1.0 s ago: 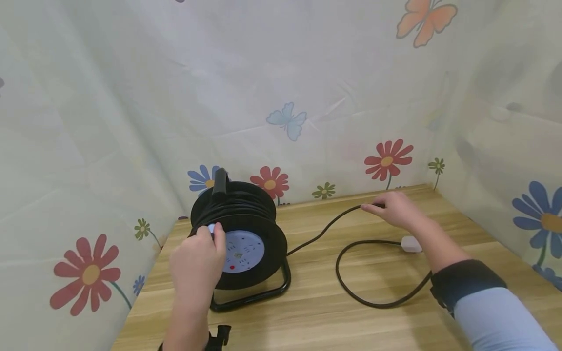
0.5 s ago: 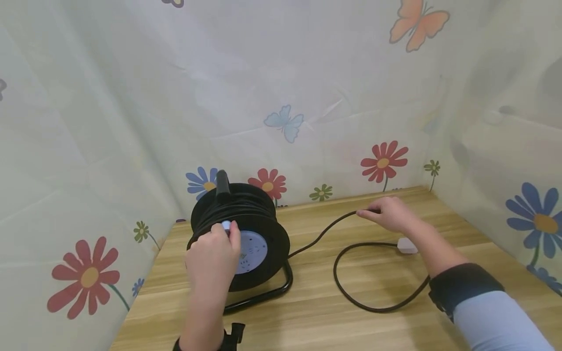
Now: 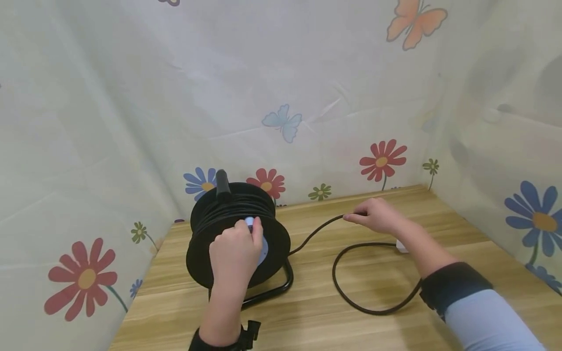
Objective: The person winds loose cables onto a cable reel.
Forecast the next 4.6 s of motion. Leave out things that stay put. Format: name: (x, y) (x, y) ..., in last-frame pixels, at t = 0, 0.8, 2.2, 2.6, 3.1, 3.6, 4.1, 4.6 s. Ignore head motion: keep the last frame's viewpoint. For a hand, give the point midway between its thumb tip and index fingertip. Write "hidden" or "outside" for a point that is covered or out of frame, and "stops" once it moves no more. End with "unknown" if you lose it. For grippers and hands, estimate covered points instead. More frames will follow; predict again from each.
black cable with white plug: (341, 216) (319, 226) (318, 283) (318, 284) (355, 206) (382, 193) stops
left hand: (257, 231) (282, 239) (288, 259) (288, 259) (287, 262) stops
right hand: (352, 221) (327, 227) (304, 240) (319, 235) (356, 210) (384, 194) stops

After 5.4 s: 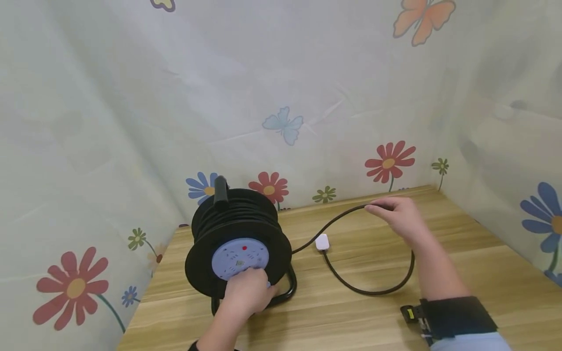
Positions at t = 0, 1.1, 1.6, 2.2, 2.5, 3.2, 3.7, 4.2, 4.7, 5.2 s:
black cable with white plug: (365, 206) (338, 218) (320, 225) (302, 233) (299, 237) (312, 233) (334, 217) (357, 207) (369, 199) (378, 195)
left hand: (276, 290) (244, 300) (224, 296) (210, 288) (206, 285) stops
right hand: (368, 206) (340, 216) (323, 223) (306, 230) (303, 233) (313, 233) (335, 218) (361, 208) (376, 200) (382, 194)

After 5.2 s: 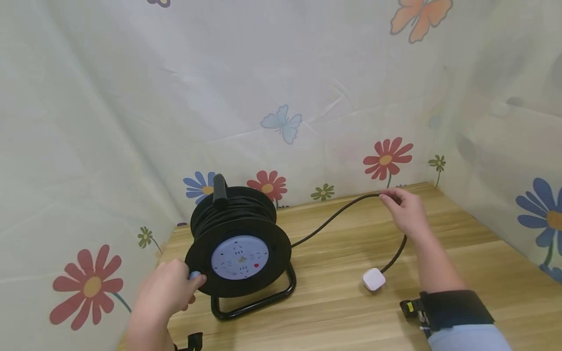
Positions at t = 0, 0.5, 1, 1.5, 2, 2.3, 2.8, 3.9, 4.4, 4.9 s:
black cable with white plug: (378, 195) (373, 193) (362, 198) (348, 203) (330, 210) (318, 215) (305, 225) (327, 220) (346, 214) (355, 215)
left hand: (204, 286) (200, 280) (201, 272) (201, 261) (217, 244) (231, 234) (260, 232) (269, 234) stops
right hand: (381, 194) (377, 193) (365, 197) (351, 202) (333, 209) (322, 213) (306, 223) (330, 220) (365, 215) (381, 214)

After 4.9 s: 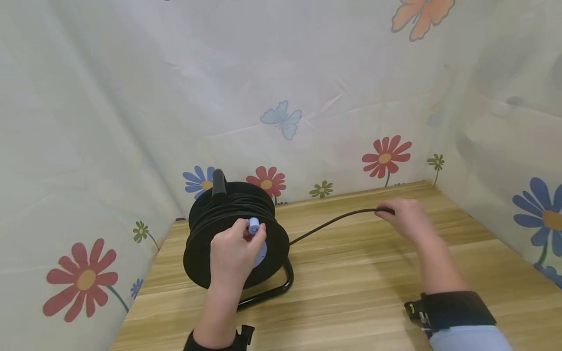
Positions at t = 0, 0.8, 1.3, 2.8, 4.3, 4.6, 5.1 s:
black cable with white plug: (351, 213) (337, 220) (318, 224) (292, 245) (237, 208) stops
left hand: (263, 229) (284, 241) (289, 258) (242, 290) (223, 288) (217, 289) (208, 287)
right hand: (378, 212) (356, 220) (329, 225) (292, 255) (292, 242) (299, 229) (301, 214)

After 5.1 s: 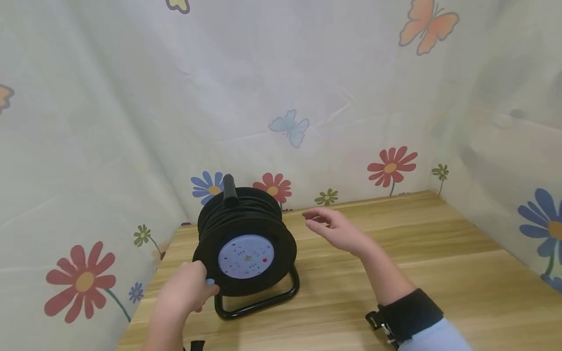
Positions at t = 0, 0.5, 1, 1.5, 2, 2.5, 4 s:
black cable with white plug: (245, 212) (245, 212) (242, 213) (242, 212) (242, 212) (191, 239) (212, 208)
left hand: (217, 289) (211, 282) (205, 270) (212, 257) (232, 244) (253, 237) (286, 240)
right hand: (308, 219) (296, 225) (289, 222) (287, 222) (288, 223) (290, 222) (295, 224)

